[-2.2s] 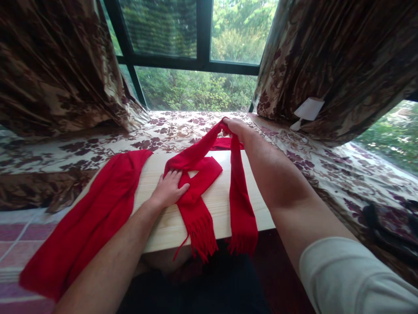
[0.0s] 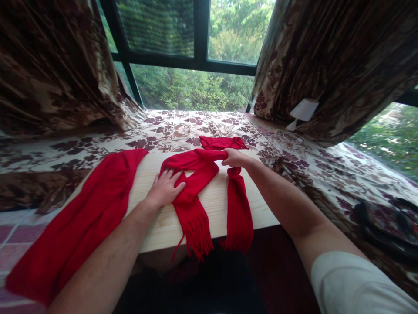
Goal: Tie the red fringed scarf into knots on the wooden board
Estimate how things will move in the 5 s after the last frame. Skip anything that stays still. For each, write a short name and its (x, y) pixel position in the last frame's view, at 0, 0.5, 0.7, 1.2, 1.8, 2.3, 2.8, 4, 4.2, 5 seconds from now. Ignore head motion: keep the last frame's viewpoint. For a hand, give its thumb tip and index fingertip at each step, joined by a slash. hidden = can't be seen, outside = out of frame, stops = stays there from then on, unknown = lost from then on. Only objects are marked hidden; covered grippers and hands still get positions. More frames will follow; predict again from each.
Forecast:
red fringed scarf: (197, 182) (197, 182) (197, 181) (197, 182) (204, 178) (205, 177) (201, 177) (196, 183) stops
left hand: (184, 182)/(181, 170) (184, 182)/(181, 170) (183, 182)/(180, 171) (184, 182)/(180, 171) (200, 188)/(195, 172) (200, 189)/(198, 177) (186, 162)/(184, 160) (173, 165)/(170, 164) (171, 161)/(164, 163) (165, 161)/(169, 155)
right hand: (224, 165)/(223, 159) (220, 164)/(222, 161) (222, 151)/(220, 150) (231, 173)/(224, 170) (250, 233)/(225, 221) (242, 242)/(239, 233) (233, 159)/(239, 160) (212, 145)/(211, 141) (212, 137)/(211, 130) (214, 166)/(211, 164)

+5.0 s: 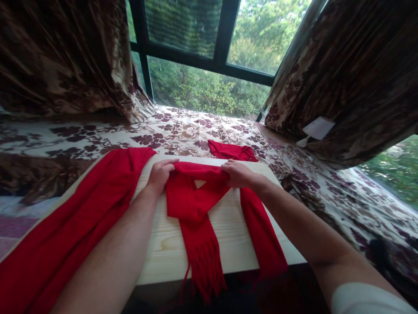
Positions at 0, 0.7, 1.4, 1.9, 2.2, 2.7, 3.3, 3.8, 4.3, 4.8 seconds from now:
right hand: (227, 180)/(225, 176) (227, 175)/(223, 173) (231, 175)/(230, 175) (240, 179)/(244, 169) (251, 186)/(250, 181) (268, 180)/(264, 181) (242, 185)/(239, 179) (239, 186)/(235, 181) (238, 190)/(237, 185) (240, 177)/(236, 176)

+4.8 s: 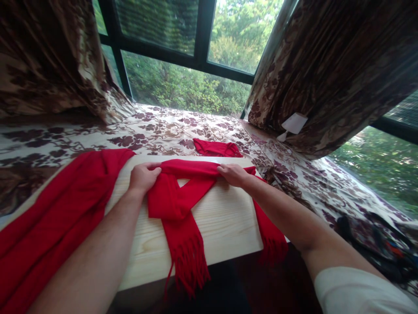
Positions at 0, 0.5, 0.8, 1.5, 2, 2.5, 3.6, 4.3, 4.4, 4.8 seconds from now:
red fringed scarf: (190, 193) (189, 194) (189, 194) (190, 194) (189, 194) (189, 195) (182, 180) (185, 198) stops
left hand: (159, 168)/(159, 163) (159, 168)/(159, 164) (158, 169)/(158, 165) (159, 169)/(159, 165) (159, 169)/(159, 165) (159, 169)/(158, 165) (213, 182)/(214, 174) (170, 180)/(173, 182) (169, 185)/(170, 188) (178, 200)/(183, 189)
right hand: (224, 172)/(220, 171) (241, 180)/(239, 177) (243, 173)/(242, 174) (258, 164)/(262, 159) (278, 171)/(279, 166) (274, 175)/(273, 175) (265, 169)/(263, 168) (202, 186)/(201, 183) (199, 192)/(196, 188) (193, 202)/(188, 195)

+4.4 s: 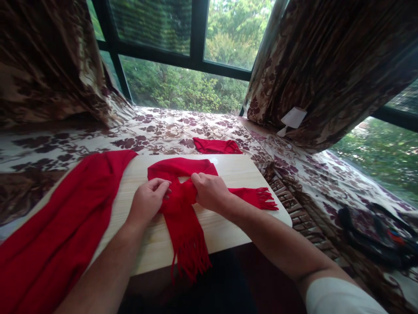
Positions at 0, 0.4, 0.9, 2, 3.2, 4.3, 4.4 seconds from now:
red fringed scarf: (184, 194) (183, 195) (190, 197) (189, 197) (185, 194) (167, 191) (168, 190)
left hand: (169, 182)/(171, 185) (179, 196)/(184, 185) (178, 201)/(181, 202) (179, 201)/(182, 201) (160, 241)/(124, 214) (107, 111)/(119, 112) (122, 107)/(134, 112)
right hand: (198, 188)/(195, 184) (192, 197)/(188, 191) (208, 210)/(207, 206) (221, 201)/(214, 191) (120, 239)/(129, 237) (174, 206)/(166, 195) (175, 205)/(167, 195)

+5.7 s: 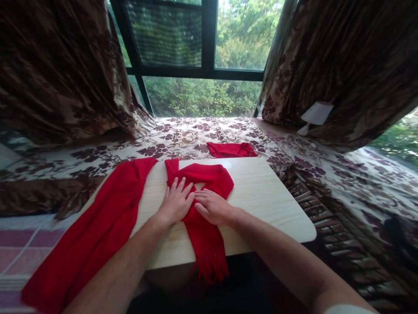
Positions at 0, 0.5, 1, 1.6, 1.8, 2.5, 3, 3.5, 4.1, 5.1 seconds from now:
red fringed scarf: (196, 201) (205, 207) (205, 205) (201, 208) (201, 208) (201, 208) (201, 208) (201, 208) (201, 208) (198, 206)
left hand: (193, 193)/(192, 184) (199, 195)/(192, 182) (196, 193)/(188, 175) (171, 199)/(170, 189) (169, 199)/(170, 190) (170, 198)/(171, 191) stops
right hand: (195, 206)/(190, 201) (211, 202)/(204, 197) (220, 188)/(222, 173) (250, 185)/(250, 184) (250, 184)/(250, 184) (250, 184)/(250, 183) (251, 184)/(251, 184) (252, 184)/(251, 184) (252, 184)/(251, 184) (202, 193)/(202, 195)

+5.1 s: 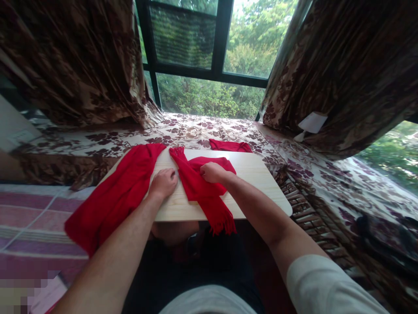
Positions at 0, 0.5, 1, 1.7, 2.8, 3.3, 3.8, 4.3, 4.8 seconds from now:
left hand: (175, 176)/(177, 173) (175, 176)/(176, 174) (174, 172)/(175, 167) (209, 176)/(207, 180) (208, 175)/(208, 174) (195, 169)/(198, 162) (195, 178)/(193, 166) (195, 177)/(193, 167) (180, 173)/(179, 164)
right hand: (203, 174)/(203, 177) (205, 173)/(204, 171) (209, 167)/(209, 170) (211, 178)/(212, 181) unknown

